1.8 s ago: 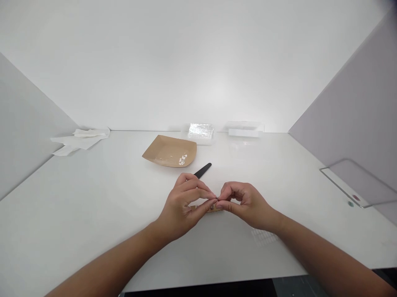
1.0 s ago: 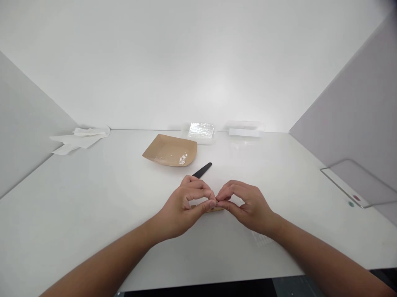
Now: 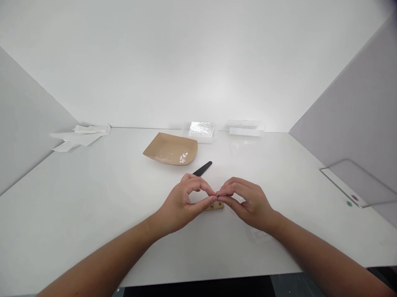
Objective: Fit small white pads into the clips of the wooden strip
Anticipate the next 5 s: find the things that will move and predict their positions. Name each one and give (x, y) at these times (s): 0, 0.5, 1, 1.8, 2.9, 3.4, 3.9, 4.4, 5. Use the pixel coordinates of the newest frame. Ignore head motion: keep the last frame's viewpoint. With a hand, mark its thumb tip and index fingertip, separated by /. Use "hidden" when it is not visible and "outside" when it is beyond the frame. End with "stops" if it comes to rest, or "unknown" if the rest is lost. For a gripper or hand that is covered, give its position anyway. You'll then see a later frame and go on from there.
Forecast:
left hand: (217, 199)/(215, 199) (215, 197)/(214, 199) (215, 197)/(211, 196) (210, 200)/(215, 206) (212, 201)/(217, 203) (214, 203)/(215, 206) (209, 201)/(215, 204) stops
right hand: (221, 198)/(219, 198) (221, 199)/(218, 197) (221, 199)/(218, 197) (222, 201)/(218, 202) (226, 199)/(225, 203) (226, 202)/(224, 206) (225, 203)/(225, 206) (222, 204)/(223, 205) (226, 198)/(224, 202)

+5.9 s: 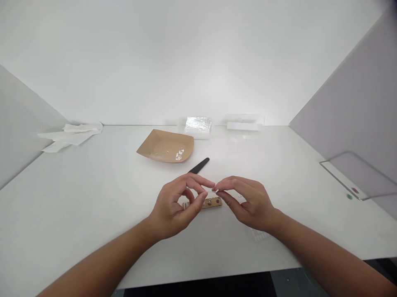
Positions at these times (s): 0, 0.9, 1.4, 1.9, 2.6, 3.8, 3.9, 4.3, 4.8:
small metal clip: (216, 191) (220, 183) (221, 181) (217, 188) (215, 192) (213, 195) (214, 195) (217, 183) (216, 184)
small white pad: (215, 190) (221, 181) (221, 179) (217, 187) (214, 190) (212, 195) (212, 195) hidden hidden
left hand: (203, 196)/(204, 199) (199, 190)/(200, 189) (206, 195)/(203, 200) (209, 198)/(203, 202) (211, 198)/(213, 195) (204, 199)/(207, 207) (204, 200)/(206, 208) (200, 193)/(205, 196) (198, 181)/(196, 187)
right hand: (222, 193)/(216, 192) (223, 187)/(222, 187) (223, 187)/(222, 185) (220, 192)/(218, 192) (219, 196)/(214, 195) (217, 201)/(213, 201) (218, 198)/(215, 200) (220, 188)/(218, 188) (220, 189)/(217, 188)

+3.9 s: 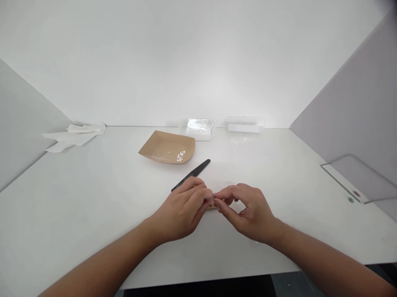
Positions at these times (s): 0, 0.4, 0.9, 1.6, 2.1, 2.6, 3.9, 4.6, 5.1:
small metal clip: (215, 196) (218, 185) stops
left hand: (205, 201)/(208, 210) (201, 195)/(206, 198) (199, 183)/(197, 188) (194, 179)/(202, 171) (195, 177)/(197, 177) (193, 175)/(195, 176) (191, 174)/(193, 173) (201, 183)/(199, 185) (194, 178)/(203, 171)
right hand: (219, 200)/(216, 201) (221, 189)/(219, 190) (221, 191)/(218, 189) (222, 188)/(218, 187) (222, 188)/(218, 187) (223, 187)/(219, 186) (221, 185)/(220, 187) (222, 187)/(218, 188) (221, 187)/(216, 183)

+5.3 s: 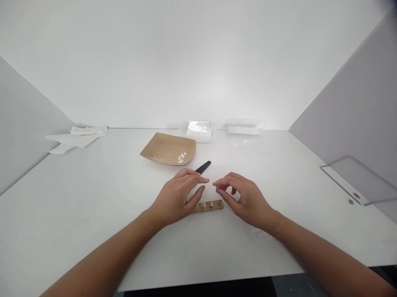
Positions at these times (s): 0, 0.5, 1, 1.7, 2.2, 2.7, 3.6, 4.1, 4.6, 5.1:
wooden strip with metal clips: (204, 207) (204, 207) (204, 207) (204, 207) (204, 207) (205, 206) (202, 198) stops
small metal clip: (217, 188) (219, 200) (220, 203) (220, 203) (221, 203) (219, 202) (215, 193) (214, 195) stops
clear sheet of white pads: (260, 233) (260, 233) (260, 233) (260, 233) (260, 233) (260, 233) (252, 219) (255, 224) (247, 213) (247, 216)
left hand: (201, 189)/(209, 183) (210, 217)/(210, 203) (207, 211)/(209, 204) (206, 209)/(208, 203) (206, 209)/(208, 203) (206, 209)/(208, 202) (203, 202)/(203, 197) (200, 200)/(201, 198) stops
right hand: (221, 191)/(215, 188) (222, 200)/(221, 201) (222, 204)/(221, 205) (223, 203)/(222, 206) (225, 203)/(223, 205) (244, 204)/(246, 192) (237, 193)/(238, 193) (243, 210)/(239, 186) (233, 201)/(229, 185) (236, 206)/(224, 184)

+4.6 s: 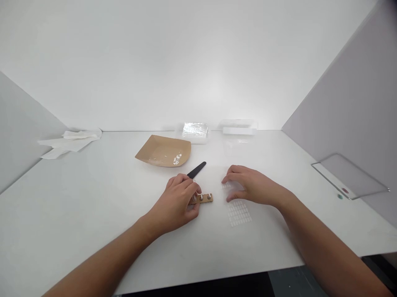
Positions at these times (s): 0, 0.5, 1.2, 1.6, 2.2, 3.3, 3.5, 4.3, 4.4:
clear sheet of white pads: (238, 211) (240, 214) (246, 225) (247, 227) (246, 233) (240, 222) (239, 220) (221, 223) (220, 223)
left hand: (194, 203)/(198, 199) (194, 204)/(199, 199) (194, 203)/(198, 201) (195, 203)/(198, 202) (195, 203)/(198, 201) (195, 203)/(198, 202) (196, 204)/(200, 201) (213, 233)/(227, 224) (211, 233)/(227, 225)
right hand: (228, 201)/(224, 185) (231, 206)/(219, 184) (234, 223)/(227, 191) (235, 220)/(235, 200) (233, 235)/(230, 201) (229, 222)/(227, 201) (228, 220)/(228, 204) (226, 248)/(224, 214) (224, 247)/(223, 212)

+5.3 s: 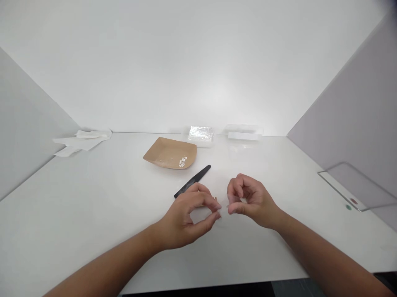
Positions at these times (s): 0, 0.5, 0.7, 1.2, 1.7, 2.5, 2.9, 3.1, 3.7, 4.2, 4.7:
clear sheet of white pads: (218, 216) (219, 212) (217, 211) (218, 208) (220, 215) (220, 211) (221, 212) (221, 212) (221, 216) (222, 222) (223, 231)
left hand: (216, 217)/(221, 216) (211, 197)/(210, 201) (208, 193)/(207, 195) (210, 198)/(205, 181) (217, 211)/(212, 194) (216, 209)/(213, 209) (216, 209)/(214, 209) (215, 210)/(217, 199) (216, 211)/(222, 207) (216, 209)/(221, 209) (210, 203)/(216, 203)
right hand: (228, 211)/(246, 198) (235, 190)/(241, 184) (236, 190)/(241, 175) (240, 190)/(241, 181) (230, 200)/(230, 197) (227, 200)/(230, 196) (225, 204)/(229, 200) (225, 205)/(229, 202) (223, 207)/(226, 205) (222, 208)/(226, 206) (230, 220)/(236, 216)

